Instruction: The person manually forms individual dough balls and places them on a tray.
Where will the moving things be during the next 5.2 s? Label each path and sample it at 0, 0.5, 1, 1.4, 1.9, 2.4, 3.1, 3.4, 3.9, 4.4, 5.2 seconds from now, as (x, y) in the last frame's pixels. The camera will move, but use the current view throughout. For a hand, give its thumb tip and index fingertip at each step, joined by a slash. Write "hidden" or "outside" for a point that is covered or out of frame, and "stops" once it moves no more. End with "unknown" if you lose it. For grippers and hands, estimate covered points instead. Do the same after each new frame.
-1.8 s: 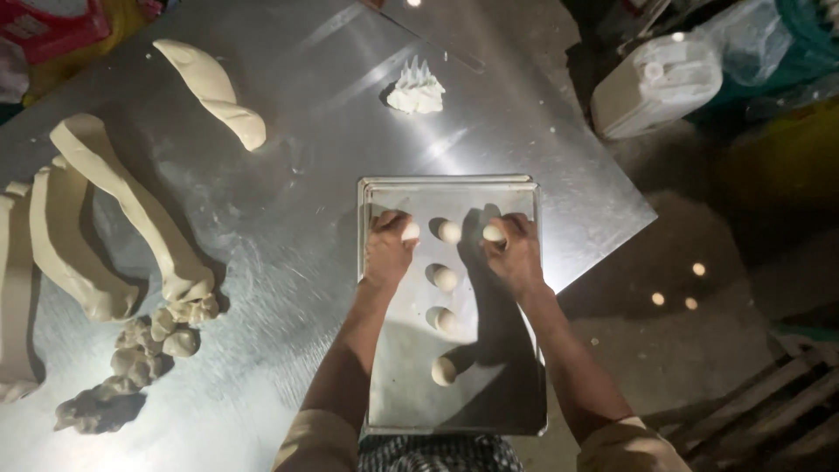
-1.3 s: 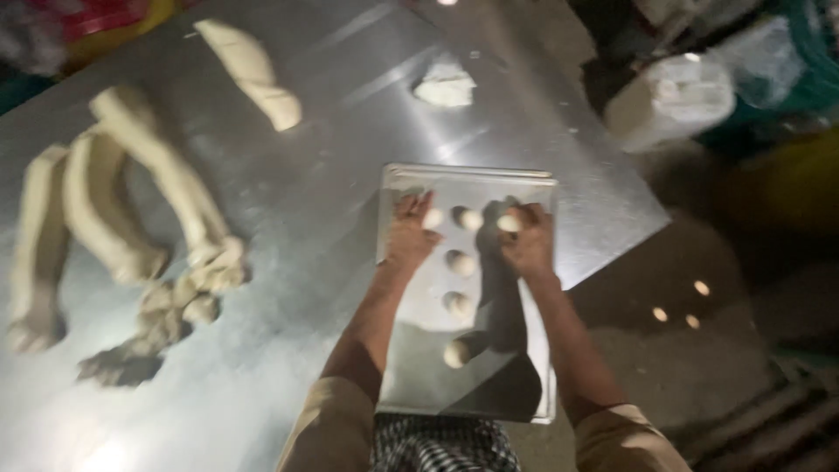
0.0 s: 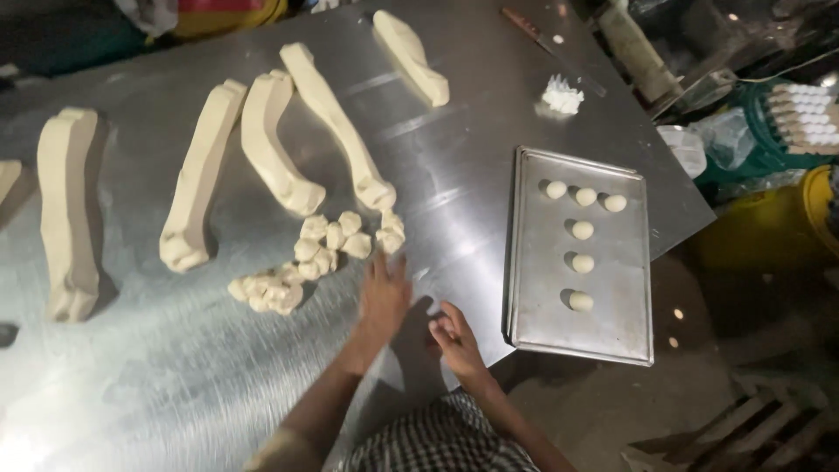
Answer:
left hand: (408, 282)/(405, 254) (447, 326)/(454, 286) (350, 382)/(334, 367) (408, 347)/(397, 336) (335, 388)/(330, 371) (401, 305)/(390, 297) (372, 308)/(365, 300) (402, 337)/(393, 324) (361, 335)/(357, 328) (410, 370)/(404, 358) (390, 309)/(379, 301)
right hand: (434, 325)/(442, 303) (469, 312)/(455, 304) (452, 315)/(456, 305) (418, 277)/(426, 274) (463, 323)/(461, 309) (423, 276)/(424, 269) (440, 263)/(443, 255) (425, 303)/(422, 290) (452, 280)/(453, 267) (442, 323)/(441, 306) (437, 267)/(439, 261)

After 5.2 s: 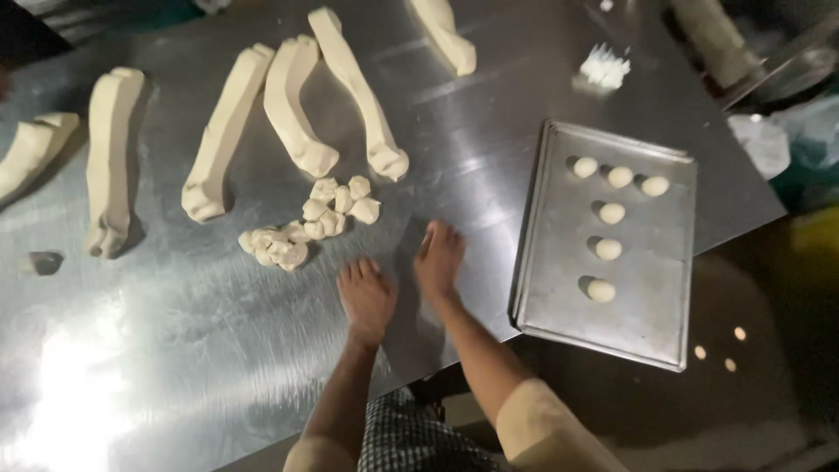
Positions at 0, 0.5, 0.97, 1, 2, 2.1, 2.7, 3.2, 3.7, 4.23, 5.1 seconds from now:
small dough ball: hidden hidden hidden hidden hidden hidden hidden (521, 228) (582, 191) (585, 191) (567, 205)
small dough ball: hidden hidden hidden hidden hidden hidden hidden (618, 224) (632, 214) (630, 215) (633, 225)
left hand: (377, 274)/(367, 266) (332, 320)/(329, 312) (371, 263)/(362, 251) (374, 270)/(364, 257) (364, 285)/(359, 276) (364, 324)/(362, 311) (356, 263)/(349, 259) (485, 247)/(493, 226) (533, 220)/(542, 199) (539, 225)/(540, 189) (402, 261)/(398, 246)
right hand: (429, 237)/(430, 231) (453, 274)/(454, 257) (418, 217)/(418, 211) (414, 225)/(414, 220) (425, 258)/(422, 254) (430, 292)/(429, 288) (437, 232)/(441, 230) (583, 239)/(597, 217) (598, 228)/(609, 211) (602, 236)/(618, 212) (469, 320)/(472, 303)

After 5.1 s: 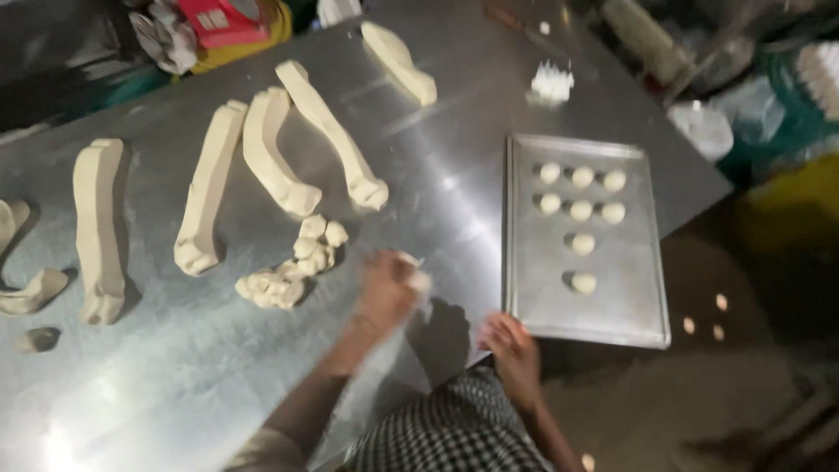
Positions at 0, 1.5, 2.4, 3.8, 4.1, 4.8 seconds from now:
left hand: (414, 282)/(407, 268) (332, 405)/(321, 388) (350, 412)/(343, 396) (365, 299)/(357, 293) (388, 371)/(383, 360) (372, 305)/(362, 299)
right hand: (487, 328)/(487, 312) (457, 336)/(455, 319) (458, 325)/(451, 314) (425, 251)/(431, 249) (436, 325)/(432, 315) (436, 254)/(440, 249)

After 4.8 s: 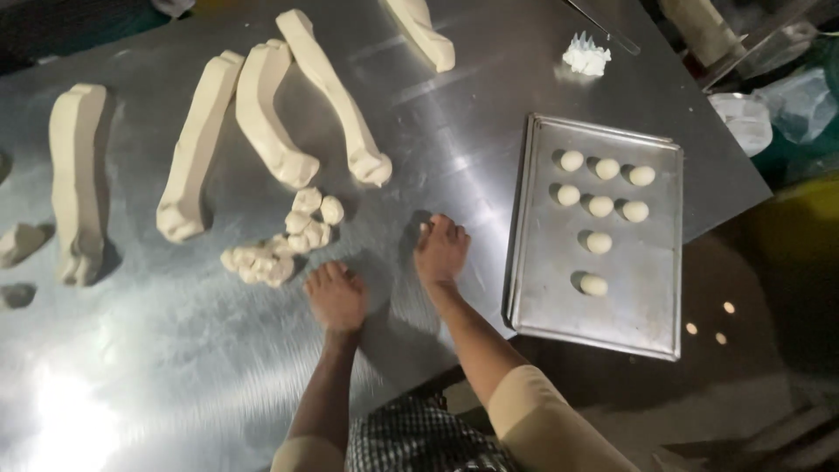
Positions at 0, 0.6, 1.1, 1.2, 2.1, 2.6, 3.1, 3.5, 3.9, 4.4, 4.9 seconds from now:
small dough ball: hidden hidden hidden hidden hidden hidden (404, 272) (569, 237) (569, 225) (559, 229) (540, 238)
small dough ball: hidden hidden hidden hidden hidden hidden (457, 266) (637, 254) (628, 242) (622, 243) (610, 252)
left hand: (352, 281)/(342, 274) (322, 334)/(315, 325) (360, 275)/(353, 268) (360, 305)/(355, 295) (369, 286)/(364, 278) (346, 284)/(342, 278) (396, 285)/(397, 265) (526, 254)/(535, 228) (529, 239)/(530, 225) (526, 242)/(527, 224) (364, 244)/(355, 220)
right hand: (425, 233)/(430, 228) (446, 282)/(445, 269) (405, 238)/(411, 234) (404, 270)/(408, 265) (416, 258)/(422, 248) (445, 248)/(449, 240) (447, 279)/(444, 259) (603, 265)/(614, 241) (594, 255)/(603, 239) (595, 253)/(603, 237) (613, 284)/(624, 270)

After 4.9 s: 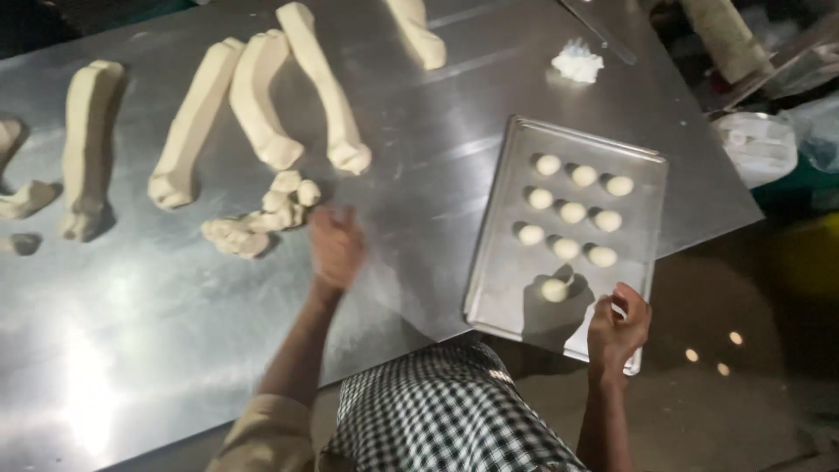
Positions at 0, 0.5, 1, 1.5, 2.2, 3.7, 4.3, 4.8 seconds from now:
left hand: (362, 232)/(355, 209) (342, 202)/(340, 182) (328, 355)/(326, 333) (328, 283)/(309, 278) (282, 357)/(273, 336) (348, 261)/(341, 256) (317, 303)/(312, 295) (361, 296)/(358, 289)
right hand: (602, 298)/(615, 285) (497, 329)/(501, 319) (404, 336)/(412, 320) (383, 260)/(397, 242) (417, 301)/(418, 290) (391, 235)/(391, 220) (422, 262)/(421, 250) (395, 261)/(395, 251)

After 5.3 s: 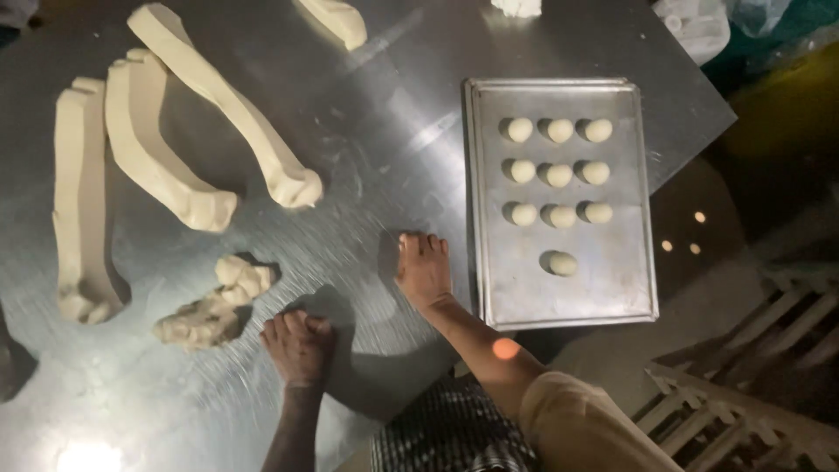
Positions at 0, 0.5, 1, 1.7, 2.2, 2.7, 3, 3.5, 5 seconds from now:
metal baking tray: (558, 201) (558, 201) (558, 201) (558, 201) (558, 201) (558, 201) (579, 177) (559, 184) (541, 181)
small dough ball: hidden hidden hidden (502, 253) (527, 261) (532, 233) stops
small dough ball: hidden hidden hidden (608, 251) (593, 258) (602, 231) stops
left hand: (314, 320)/(304, 316) (366, 354)/(360, 340) (312, 299)/(301, 300) (498, 259)/(500, 233) (519, 271)/(507, 239) (526, 302)/(527, 311) (572, 291)/(572, 295) (597, 281)/(595, 297) (604, 292)/(597, 302)
right hand: (404, 248)/(404, 240) (397, 302)/(393, 291) (403, 253)/(403, 243) (591, 246)/(599, 235) (580, 264)/(584, 246) (596, 112)/(603, 101) (555, 77)/(569, 42) (514, 82)/(517, 41) (512, 87)/(489, 61)

